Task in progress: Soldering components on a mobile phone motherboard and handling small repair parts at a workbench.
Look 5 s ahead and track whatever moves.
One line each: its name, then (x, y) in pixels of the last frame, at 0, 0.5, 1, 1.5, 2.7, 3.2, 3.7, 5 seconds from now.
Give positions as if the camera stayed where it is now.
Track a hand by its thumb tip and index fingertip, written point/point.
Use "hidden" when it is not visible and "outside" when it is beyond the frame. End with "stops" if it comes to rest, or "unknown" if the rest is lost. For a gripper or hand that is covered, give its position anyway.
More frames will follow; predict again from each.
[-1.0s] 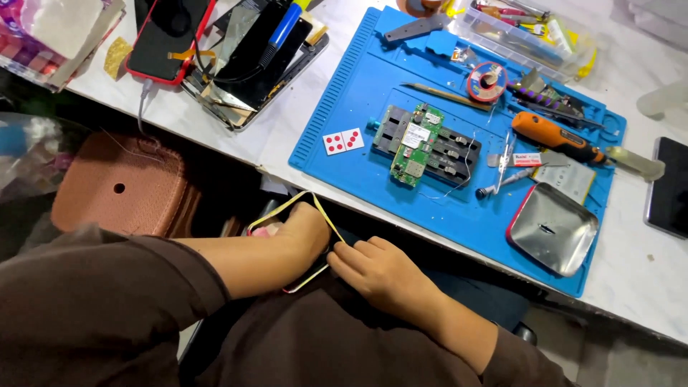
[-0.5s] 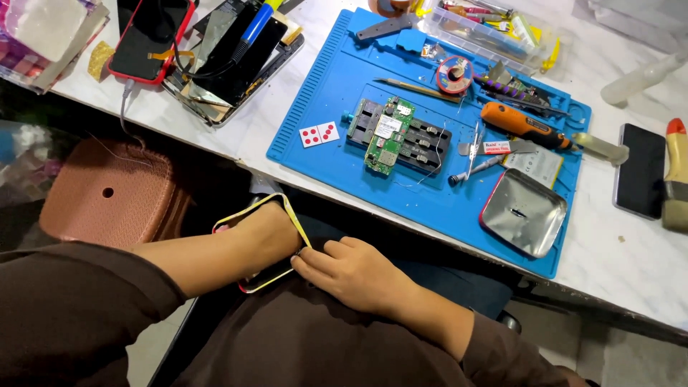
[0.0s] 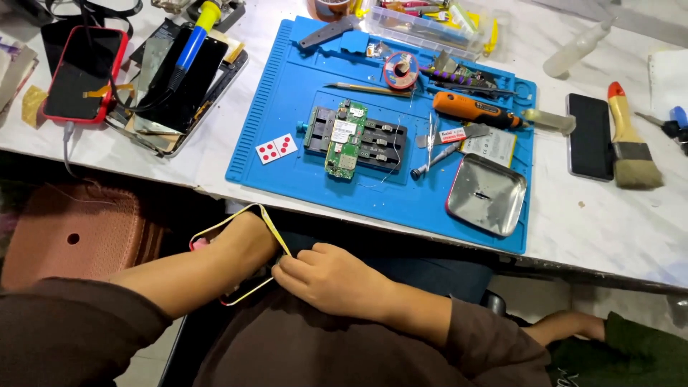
yellow-rimmed tin box of cash: (239, 256) (232, 276) (239, 271) (236, 269) (246, 264) (236, 264) (231, 265) (231, 257)
folded greenish banknote: hidden hidden hidden hidden hidden (246, 252) (231, 253) (239, 244)
left hand: (208, 262)/(220, 275) (236, 277)/(249, 287) (245, 251)/(242, 257) (245, 275)/(234, 254) (260, 270)/(264, 249) (265, 317)/(243, 292) (261, 320)/(235, 287) (247, 297)/(240, 277)
right hand: (291, 272)/(278, 270) (291, 277)/(281, 279) (281, 271)/(270, 253) (268, 267)/(268, 266) (281, 254)/(276, 257) (265, 258)/(263, 260) (250, 261)/(266, 267) (249, 237)/(256, 247)

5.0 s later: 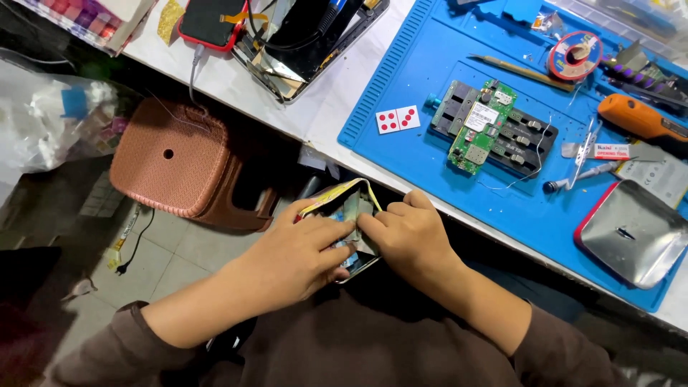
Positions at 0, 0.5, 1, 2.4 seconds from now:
yellow-rimmed tin box of cash: (344, 228) (368, 224) (363, 231) (355, 241)
red tin lid with silver inside: (632, 233) (632, 233) (632, 233) (659, 234)
folded greenish banknote: (360, 218) (438, 236) outside outside
left hand: (352, 273)/(345, 249) (371, 273)/(364, 245) (374, 292)/(356, 246) (350, 296)/(323, 229)
right hand: (369, 213)/(371, 225) (427, 245)/(424, 248) outside (664, 288)/(660, 251)

